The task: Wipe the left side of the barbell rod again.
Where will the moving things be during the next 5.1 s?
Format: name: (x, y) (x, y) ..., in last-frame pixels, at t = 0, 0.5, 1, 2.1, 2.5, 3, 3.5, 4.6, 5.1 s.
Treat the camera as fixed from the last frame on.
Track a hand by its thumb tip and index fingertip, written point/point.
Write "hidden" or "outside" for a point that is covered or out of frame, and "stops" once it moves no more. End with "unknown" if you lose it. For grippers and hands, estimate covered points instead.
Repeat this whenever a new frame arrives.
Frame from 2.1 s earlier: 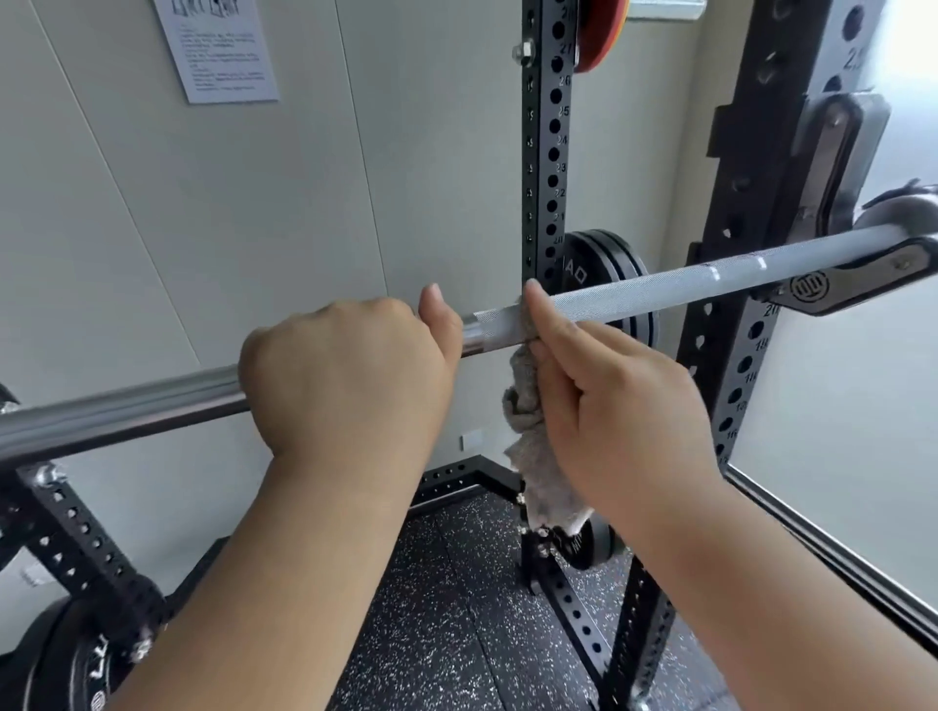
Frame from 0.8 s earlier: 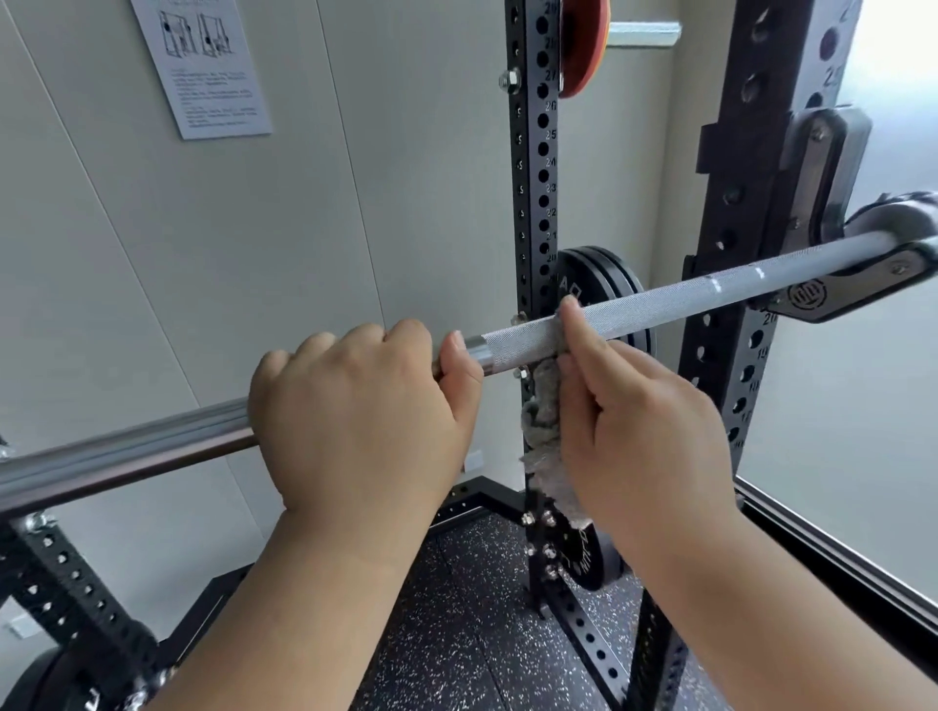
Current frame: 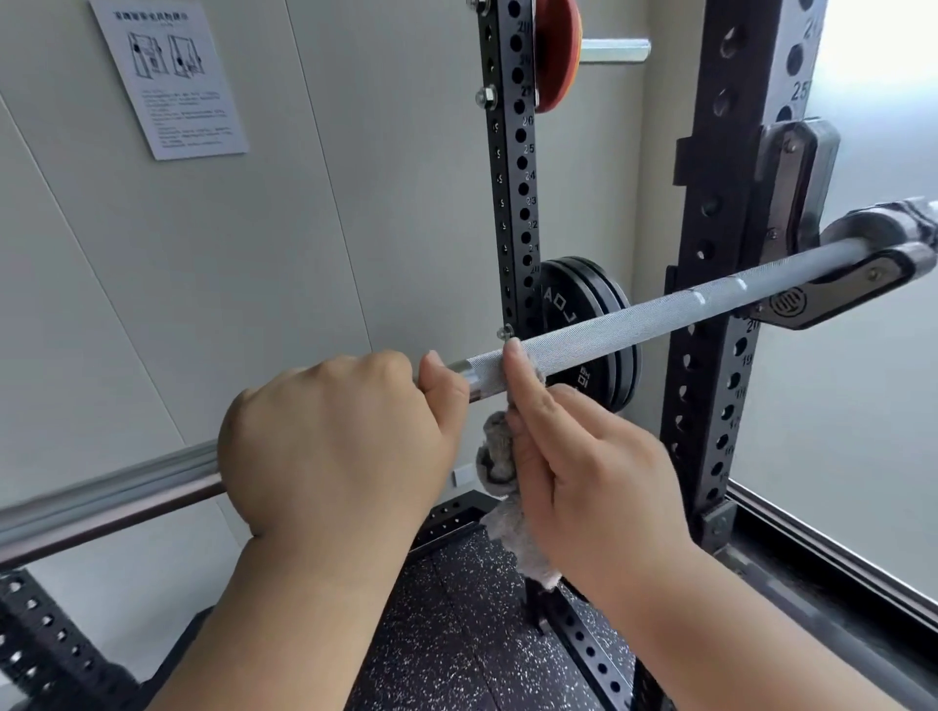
grey cleaning cloth: (507, 484) (518, 475) (506, 478) (573, 427) (523, 449) (569, 467) (544, 486) (590, 454) (578, 496)
silver barbell: (337, 422) (337, 420) (336, 423) (345, 417) (326, 427) (316, 435) (310, 438) stops
left hand: (409, 350)/(380, 425) (413, 354)/(385, 432) (426, 345)/(376, 426) (452, 342)/(434, 399) (456, 335)/(425, 396) (456, 344)/(432, 400) (454, 346)/(436, 396) (445, 347)/(429, 402) (447, 350)/(434, 400)
right hand: (527, 413)/(517, 342) (545, 398)/(538, 326) (528, 425)/(521, 338) (587, 367)/(573, 314) (537, 419)/(521, 354) (572, 395)/(561, 327) (530, 439)/(521, 342) (595, 380)/(586, 305) (569, 434)/(544, 355)

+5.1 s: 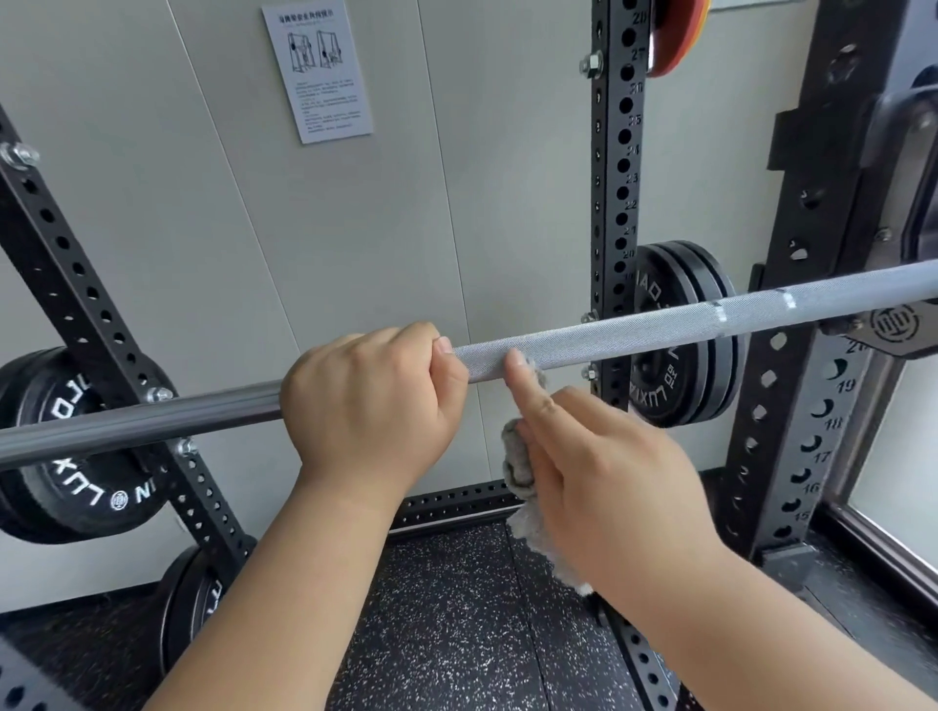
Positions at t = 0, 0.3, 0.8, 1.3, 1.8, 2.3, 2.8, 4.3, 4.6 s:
grey cleaning cloth: (525, 491) (508, 464) (530, 464) (568, 451) (561, 423) (541, 393) (547, 441) (567, 429) (539, 398)
silver barbell: (293, 397) (289, 399) (281, 400) (282, 400) (282, 399) (284, 398) (315, 392) (324, 392) (298, 397)
left hand: (423, 340)/(413, 381) (428, 340)/(410, 384) (427, 323)/(408, 375) (441, 308)/(406, 372) (430, 331)/(409, 373) (432, 329)/(415, 372) (456, 318)/(445, 373) (457, 320)/(433, 378) (458, 321)/(439, 373)
right hand: (535, 433)/(518, 355) (522, 463)/(513, 359) (539, 432)/(537, 325) (585, 352)/(572, 310) (583, 376)/(571, 309) (553, 336)/(557, 323) (546, 397)/(546, 350) (583, 364)/(577, 332) (557, 370)/(555, 343)

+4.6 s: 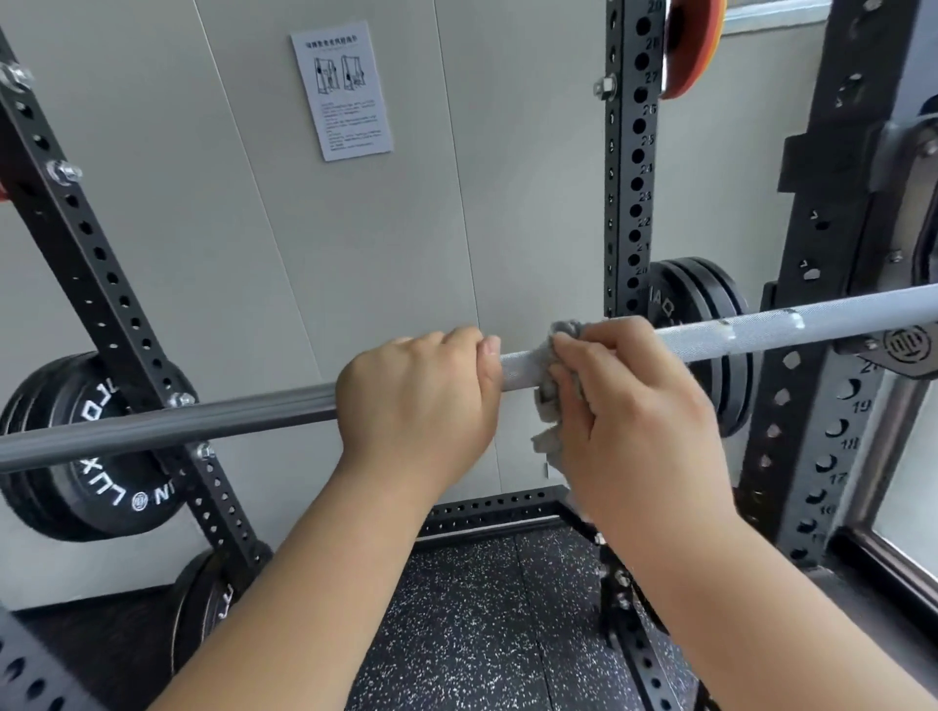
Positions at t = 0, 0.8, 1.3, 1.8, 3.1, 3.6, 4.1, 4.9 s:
grey cleaning cloth: (551, 410) (205, 497) (84, 500) outside outside outside outside outside
silver barbell: (322, 403) (276, 410) (195, 423) (82, 437) outside outside outside outside
left hand: (475, 335)/(455, 384) (15, 450)/(47, 437) outside outside outside outside outside outside
right hand: (570, 384)/(568, 357) (229, 436)/(202, 410) (82, 400)/(121, 419) outside outside outside outside outside

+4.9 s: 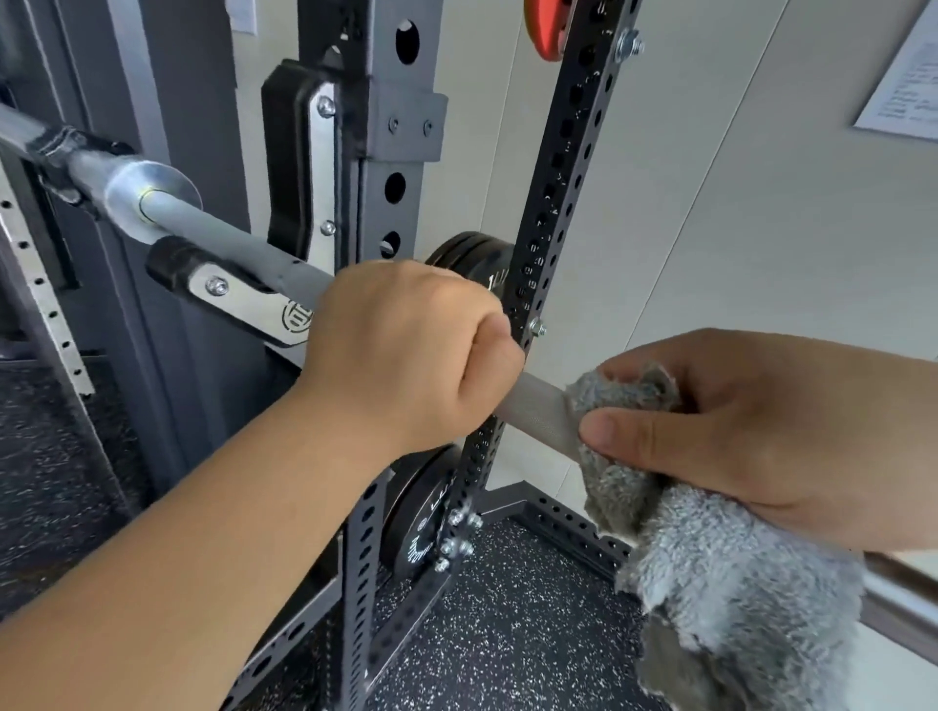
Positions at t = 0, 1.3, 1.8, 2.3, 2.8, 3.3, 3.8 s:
grey cleaning cloth: (718, 564) (607, 533) (625, 553) (643, 572) (706, 578) (680, 575) (655, 572)
silver barbell: (887, 598) (902, 579) (911, 598) outside outside (930, 623) (898, 612)
left hand: (483, 318)/(447, 359) (467, 310)/(440, 359) (473, 313)/(444, 361) (468, 312)/(442, 359) (463, 291)/(411, 352) (442, 289)/(433, 344) (447, 305)/(441, 352)
right hand: (578, 418)/(541, 454) (575, 412)/(525, 347) unknown

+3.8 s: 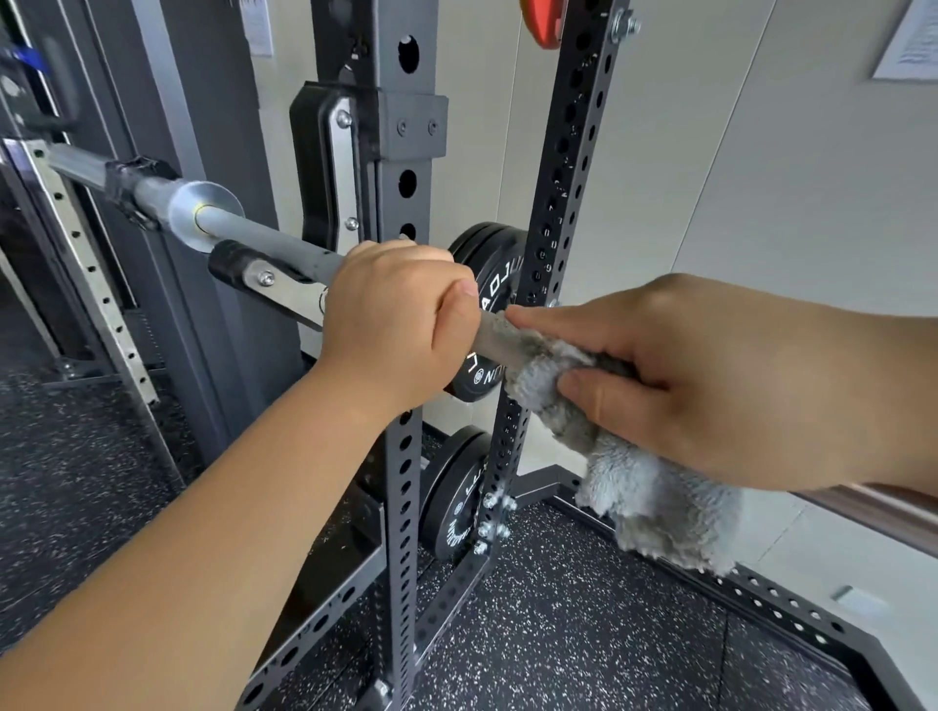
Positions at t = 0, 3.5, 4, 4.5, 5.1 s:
grey cleaning cloth: (623, 462) (734, 544) (747, 558) (713, 544) (609, 477)
silver barbell: (843, 495) outside outside outside outside
left hand: (455, 277)/(452, 316) (511, 275)/(496, 340) (506, 279)/(498, 341) (510, 275)/(501, 341) (526, 285)/(510, 312)
right hand: (570, 372)/(486, 323) (658, 468)/(615, 439) (680, 447)/(660, 434) (616, 432)/(581, 370) (655, 431)/(662, 348)

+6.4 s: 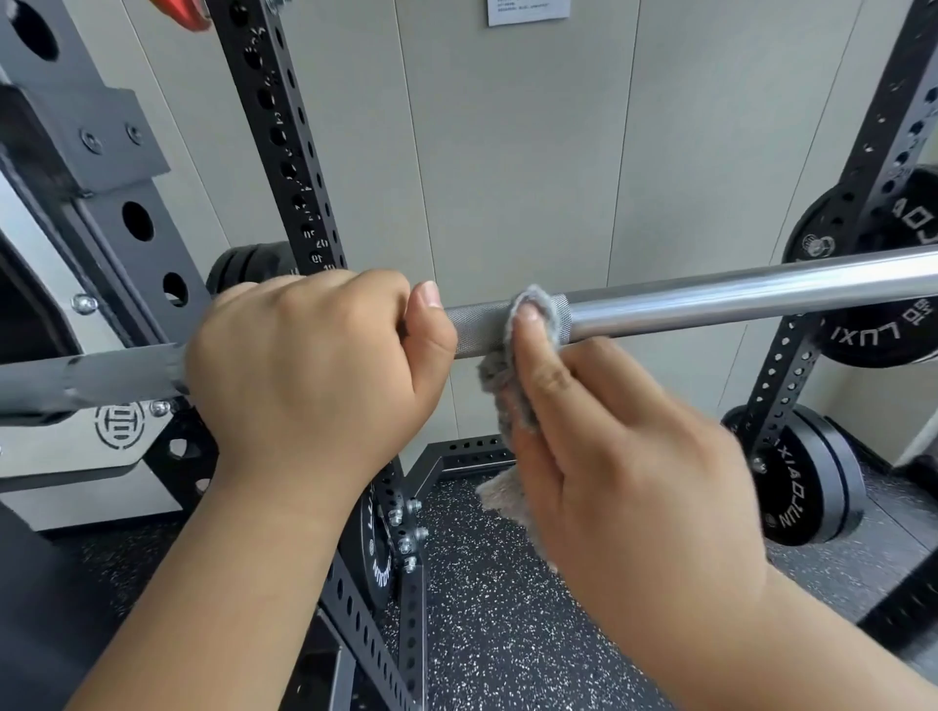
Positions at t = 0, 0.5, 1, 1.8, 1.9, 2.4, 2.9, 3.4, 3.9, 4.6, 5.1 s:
grey cleaning cloth: (507, 418) (548, 425) (554, 421) (518, 458) (533, 445) (521, 458) (506, 444) (516, 456) (514, 447) (479, 470) (506, 445)
silver barbell: (806, 286) (792, 293) (789, 290) (800, 288) (790, 291) (804, 288) (797, 287) (790, 288) (827, 290) (803, 287) (791, 289)
left hand: (396, 271)/(367, 345) (382, 272)/(374, 338) (383, 270)/(381, 325) (400, 247)/(338, 350) (394, 247)/(337, 349) (367, 282)/(335, 347) (363, 279)/(333, 347) (362, 289)/(347, 340) (390, 260)/(330, 349) (333, 277)/(300, 348) (329, 274)/(300, 353)
right hand: (533, 391)/(537, 307) (564, 363)/(571, 284) (567, 356)/(566, 279) (522, 367)/(516, 292) (549, 345)/(540, 276) (535, 382)/(528, 300) (527, 388)/(520, 305) (541, 393)/(530, 301) (531, 365)/(528, 284) (495, 385)/(487, 313) (515, 346)/(514, 279)

